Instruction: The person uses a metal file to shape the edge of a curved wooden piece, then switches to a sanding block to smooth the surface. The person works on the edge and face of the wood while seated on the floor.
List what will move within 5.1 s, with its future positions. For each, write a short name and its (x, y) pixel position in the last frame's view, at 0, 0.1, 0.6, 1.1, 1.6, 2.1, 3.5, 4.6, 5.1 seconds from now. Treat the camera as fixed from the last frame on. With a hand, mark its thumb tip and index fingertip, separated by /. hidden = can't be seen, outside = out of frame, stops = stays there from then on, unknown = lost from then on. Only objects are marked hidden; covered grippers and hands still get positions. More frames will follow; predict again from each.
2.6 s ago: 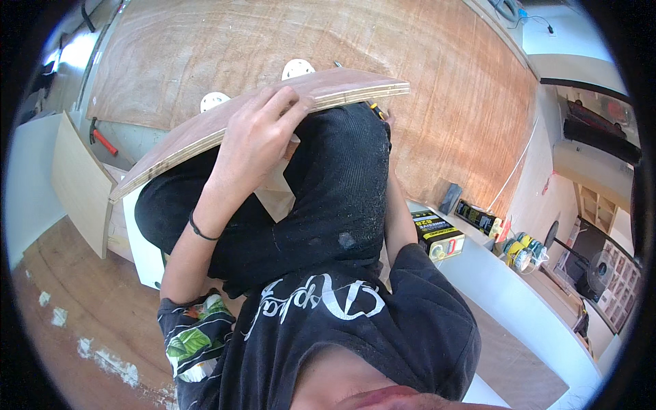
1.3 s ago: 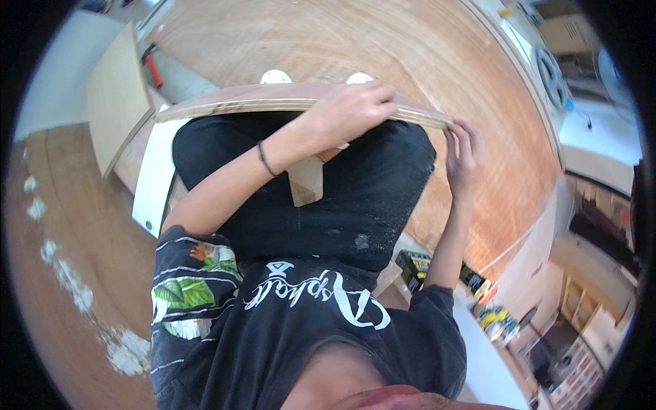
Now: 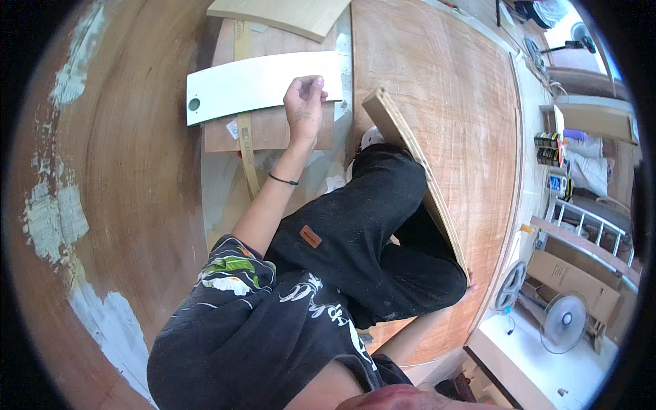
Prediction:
thick plywood board: (422, 169) (426, 172) (417, 178) (408, 181) (412, 181) (410, 188) (420, 194) (478, 225) (470, 214)
metal file with black and yellow handle: (419, 250) (419, 250) (419, 250) (419, 250) (419, 250) (419, 250) hidden (393, 232) (432, 277)
left hand: (322, 79)/(321, 79) (311, 88)/(311, 88) (338, 75)/(339, 71) (325, 27)/(320, 32) (325, 31)/(320, 38) (326, 32)/(321, 40) (326, 34)/(318, 44) (478, 226)/(487, 232) (473, 238)/(485, 230)
right hand: (475, 283)/(470, 273) (473, 281)/(469, 272) (458, 283)/(461, 281) (438, 255)/(448, 259) (444, 258)/(454, 257) (443, 270)/(457, 264) (460, 279)/(462, 274) (393, 237)/(399, 236) (440, 282)/(432, 275)

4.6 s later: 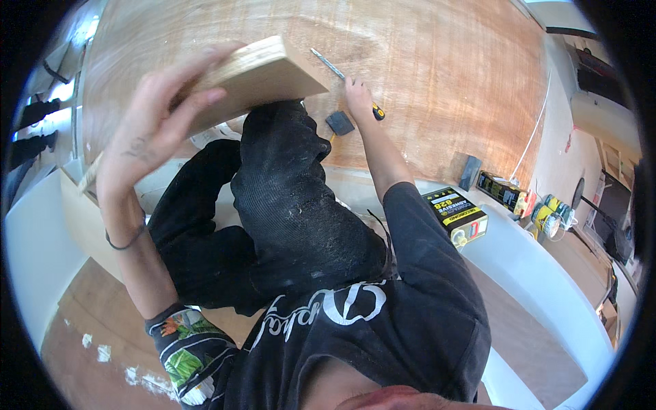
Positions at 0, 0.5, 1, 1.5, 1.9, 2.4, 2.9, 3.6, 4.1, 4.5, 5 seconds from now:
thick plywood board: (210, 97) (198, 97) (199, 107) (206, 114) (207, 115) stops
metal file with black and yellow handle: (348, 83) (391, 88) (409, 100) (403, 117) (411, 107) (387, 114) (382, 94) (378, 100) (382, 100) (389, 98) (369, 83)
left hand: (215, 93)/(236, 51) (253, 83)/(247, 39) (330, 80)/(259, 58) (339, 93)/(269, 59) (347, 101)/(282, 77) (338, 98)/(278, 76) (342, 98)/(279, 77) (342, 99)/(286, 80) (342, 101)/(284, 84) (341, 102)/(287, 88) (334, 100)/(285, 87)
right hand: (350, 89)/(350, 81) (391, 95)/(380, 99) (392, 129)/(394, 118) (380, 150)/(386, 130) (385, 133)/(390, 122) (366, 140)/(377, 132) (367, 134)/(378, 130) (363, 138)/(373, 133) (366, 133)/(373, 128) (371, 127)/(380, 125) (355, 126)/(369, 115)

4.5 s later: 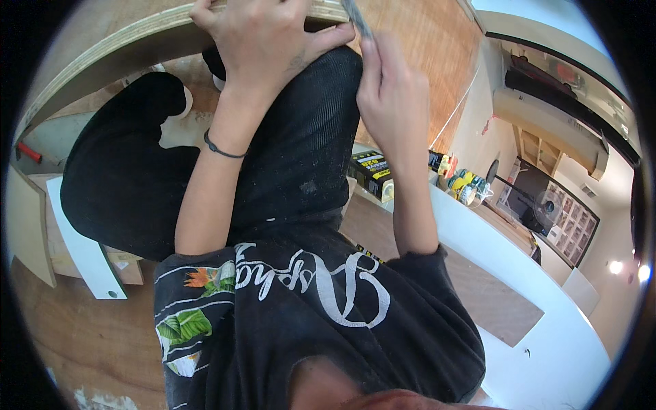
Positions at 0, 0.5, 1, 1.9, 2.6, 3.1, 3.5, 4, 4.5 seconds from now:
thick plywood board: (154, 47) (155, 49) (150, 49) (120, 35) stops
metal file with black and yellow handle: (367, 36) (359, 20) (366, 80) hidden hidden hidden hidden hidden hidden
white panel with a round hole: (84, 254) (84, 254) (84, 254) (84, 254) (84, 254) (87, 218) (78, 248) (51, 268) (75, 192)
long tan edge banding strip: hidden hidden hidden (131, 255) (131, 255) (120, 258) (115, 265) (110, 268) (115, 272)
left hand: (340, 22)/outside (338, 17)/outside (321, 36)/(322, 7) (70, 106)/(49, 84) (124, 236)/(124, 243) (124, 235)/(124, 243) (114, 245)/(118, 242) (117, 243)/(116, 250) (119, 251)/(121, 261)
right hand: (364, 44)/(366, 47) (360, 34)/(363, 35) (364, 88)/(361, 81) (354, 70)/(360, 70) (43, 219)/(42, 179) (72, 163)/(82, 139) (48, 200)/(58, 188) (24, 209)/(33, 196) (113, 139)/(116, 134)

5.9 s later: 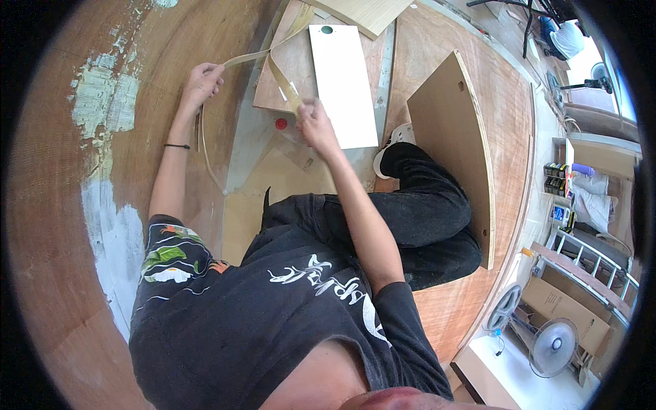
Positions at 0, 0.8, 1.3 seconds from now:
long tan edge banding strip: (228, 64) (318, 137) (271, 148)
tan printed edge banding strip: (282, 80) (268, 82) (273, 87)
left hand: (223, 66)/(222, 72) (265, 105)/(256, 104) (276, 80)/(279, 85)
right hand: (301, 103)/(303, 102) (324, 135)/(326, 133) (277, 129)/(273, 121)

